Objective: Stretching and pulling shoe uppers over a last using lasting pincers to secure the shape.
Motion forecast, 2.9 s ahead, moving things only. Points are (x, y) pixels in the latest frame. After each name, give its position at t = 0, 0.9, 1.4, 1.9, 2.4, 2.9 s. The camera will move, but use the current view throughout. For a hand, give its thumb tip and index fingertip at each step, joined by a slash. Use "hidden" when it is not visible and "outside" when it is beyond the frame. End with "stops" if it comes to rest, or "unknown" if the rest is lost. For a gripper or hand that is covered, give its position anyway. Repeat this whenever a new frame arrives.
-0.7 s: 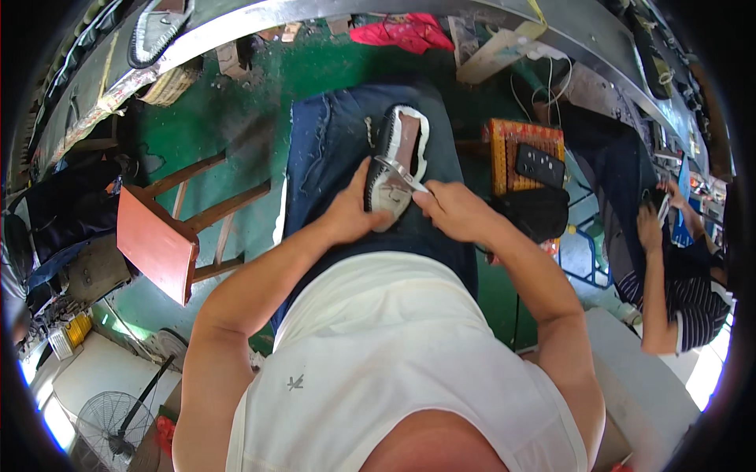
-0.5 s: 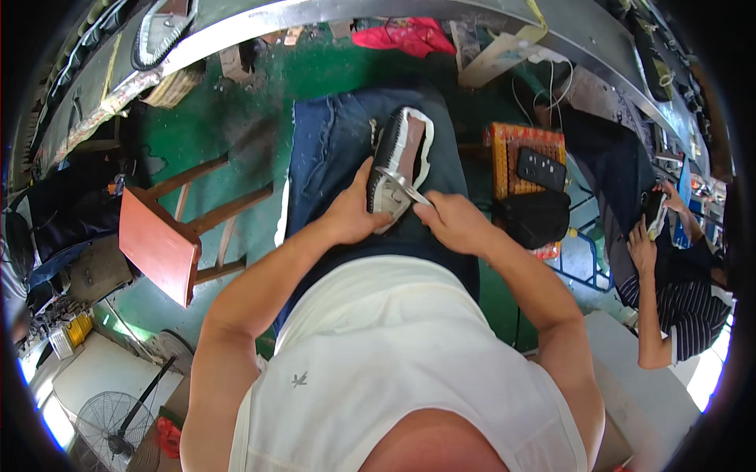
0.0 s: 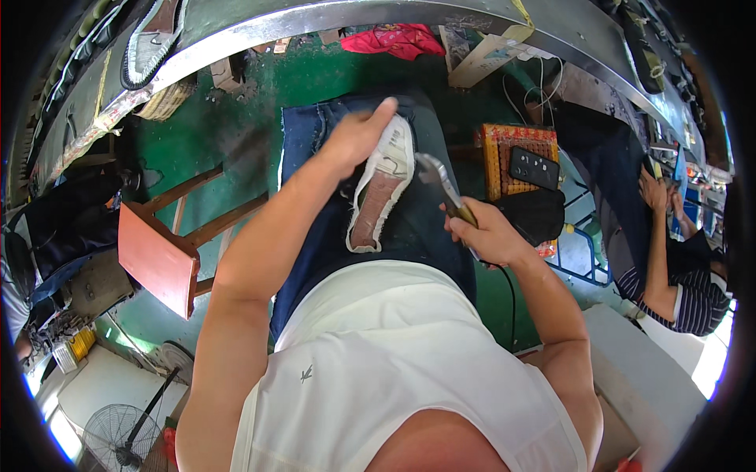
black shoe on last with brown and white sole: (382, 184) (396, 179) (396, 170) (401, 165) (401, 171) (397, 175)
metal lasting pincers: (449, 195) (434, 192) (419, 183) (426, 172) (427, 137) (413, 182)
left hand: (392, 112)/(389, 124) (392, 195)/(374, 146) (389, 181)/(373, 138) (390, 175)/(393, 136) (394, 182)/(406, 153) (389, 219)/(368, 160)
right hand: (451, 222)/(446, 212) (448, 217)/(445, 202) (418, 201)/(420, 209) (422, 190)/(429, 196) (428, 155)/(441, 164) (421, 207)/(436, 203)

